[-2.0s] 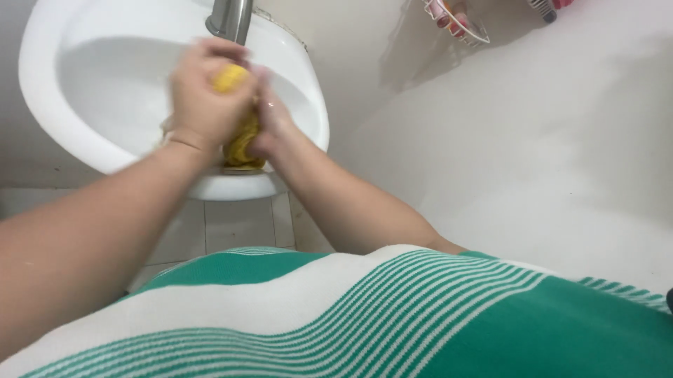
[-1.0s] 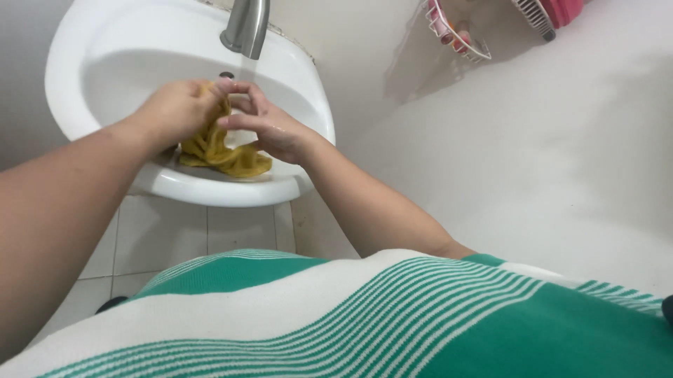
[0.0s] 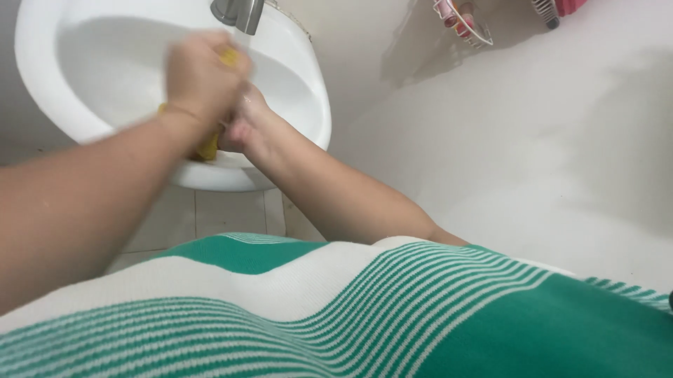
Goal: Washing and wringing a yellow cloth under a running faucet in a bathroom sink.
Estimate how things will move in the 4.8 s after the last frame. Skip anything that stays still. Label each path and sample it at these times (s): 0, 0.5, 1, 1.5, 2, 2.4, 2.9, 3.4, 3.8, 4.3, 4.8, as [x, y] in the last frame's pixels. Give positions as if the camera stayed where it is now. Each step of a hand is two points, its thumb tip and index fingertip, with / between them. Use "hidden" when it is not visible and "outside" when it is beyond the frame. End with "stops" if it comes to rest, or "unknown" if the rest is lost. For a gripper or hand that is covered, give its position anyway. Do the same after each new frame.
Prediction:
yellow cloth: [208, 136] [209, 111] [222, 94] [225, 91] [221, 100] [223, 109] [224, 109] [223, 143] [229, 124] [195, 111] [178, 113]
left hand: [239, 53]/[229, 56] [215, 30]/[198, 39] [217, 73]/[216, 60] [186, 8]/[202, 21] [211, 36]/[219, 42] [239, 69]/[235, 80] [315, 102]/[301, 99] [243, 61]/[242, 66] [236, 64]/[232, 75] [280, 84]/[262, 85] [253, 71]/[248, 58]
right hand: [215, 67]/[188, 73] [219, 55]/[195, 65] [259, 47]/[238, 54] [272, 67]/[253, 74] [279, 78]/[259, 83] [274, 58]/[258, 63] [260, 74]/[231, 73] [224, 80]/[198, 89] [231, 102]/[229, 99] [240, 72]/[211, 81] [212, 69]/[193, 85]

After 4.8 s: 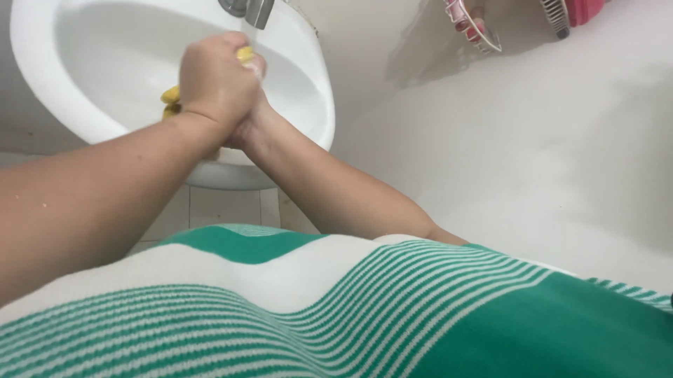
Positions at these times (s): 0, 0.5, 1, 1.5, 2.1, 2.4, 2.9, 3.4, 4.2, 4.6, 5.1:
yellow cloth: [177, 99] [214, 85] [240, 96] [212, 125] [212, 122] [215, 93] [238, 99] [219, 125] [184, 91] [209, 89] [248, 81]
left hand: [256, 58]/[251, 45] outside/[188, 33] [242, 56]/[234, 43] [242, 42]/[230, 47] [223, 50]/[216, 54] [175, 12]/[155, 42] [225, 79]/[210, 67] [246, 51]/[241, 52] [265, 52]/[258, 56] [173, 6]/[168, 27] [234, 121]/[225, 100]
right hand: [213, 55]/[193, 71] [269, 38]/[241, 50] [277, 60]/[251, 69] [219, 48]/[193, 51] [220, 54]/[191, 58] [296, 33]/[250, 51] [311, 51]/[290, 55] [223, 61]/[198, 63] [235, 44]/[211, 52] [279, 38]/[253, 51] [287, 33]/[267, 27]

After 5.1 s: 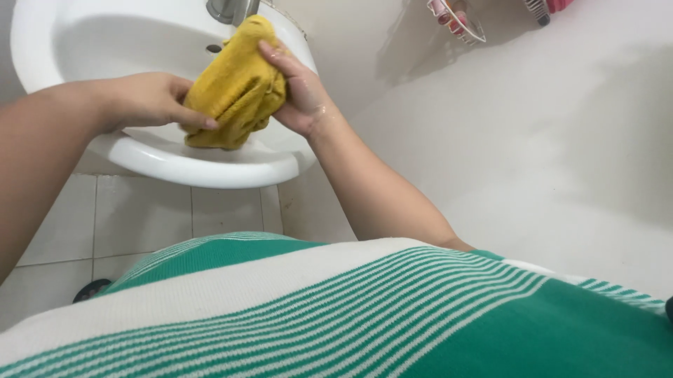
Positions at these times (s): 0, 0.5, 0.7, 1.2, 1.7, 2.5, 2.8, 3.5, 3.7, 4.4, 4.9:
yellow cloth: [233, 89] [183, 94] [193, 121] [196, 83] [232, 101] [200, 151] [198, 111] [233, 100] [217, 103] [141, 101] [197, 124]
left hand: [221, 129]/[212, 109] [271, 62]/[258, 65] [208, 35]/[203, 46] outside/[138, 24] [221, 123]/[212, 111] [234, 49]/[225, 51] [194, 37]/[173, 52] [219, 108]/[210, 96] [191, 52]/[196, 55] [227, 51]/[222, 50] [212, 56]/[212, 61]
right hand: [268, 41]/[249, 36] [227, 64]/[189, 74] [200, 57]/[171, 67] [250, 28]/[221, 40] [255, 64]/[240, 62] [201, 59]/[184, 69] [215, 50]/[190, 52] [265, 54]/[245, 50] [273, 65]/[237, 66] [192, 47]/[165, 60] [231, 60]/[221, 62]

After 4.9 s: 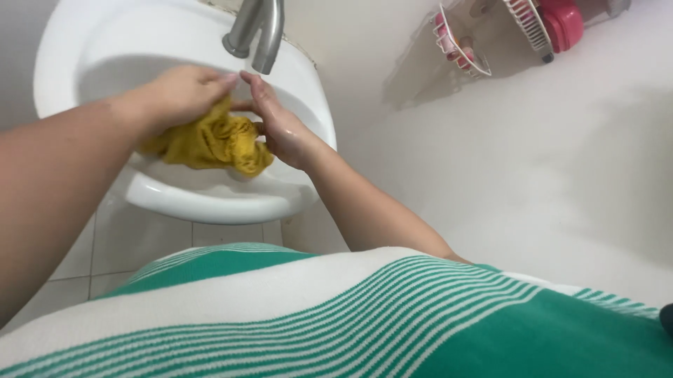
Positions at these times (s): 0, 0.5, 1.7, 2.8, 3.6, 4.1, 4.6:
yellow cloth: [213, 142] [229, 119] [210, 116] [205, 128] [209, 115] [236, 121] [246, 77]
left hand: [233, 81]/[232, 85] [216, 117]/[210, 102] [206, 35]/[199, 54] [211, 68]/[203, 71] [214, 47]/[206, 75] [233, 140]/[221, 125] [261, 80]/[247, 80]
right hand: [251, 85]/[239, 86] [273, 71]/[240, 79] [225, 74]/[219, 79] [205, 84]/[182, 88] [261, 104]/[248, 81] [284, 72]/[244, 81] [228, 76]/[199, 85]

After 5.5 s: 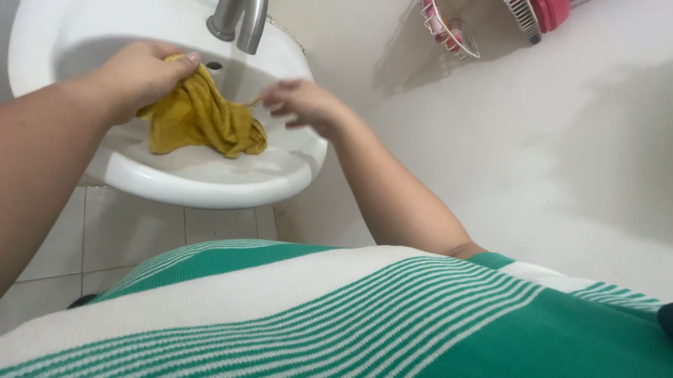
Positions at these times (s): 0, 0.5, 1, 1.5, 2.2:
yellow cloth: [202, 118] [211, 114] [204, 124] [215, 121] [194, 169]
left hand: [196, 56]/[194, 62] [219, 60]/[221, 75] [233, 76]/[221, 76] [216, 88]/[204, 83] [225, 75]/[218, 76]

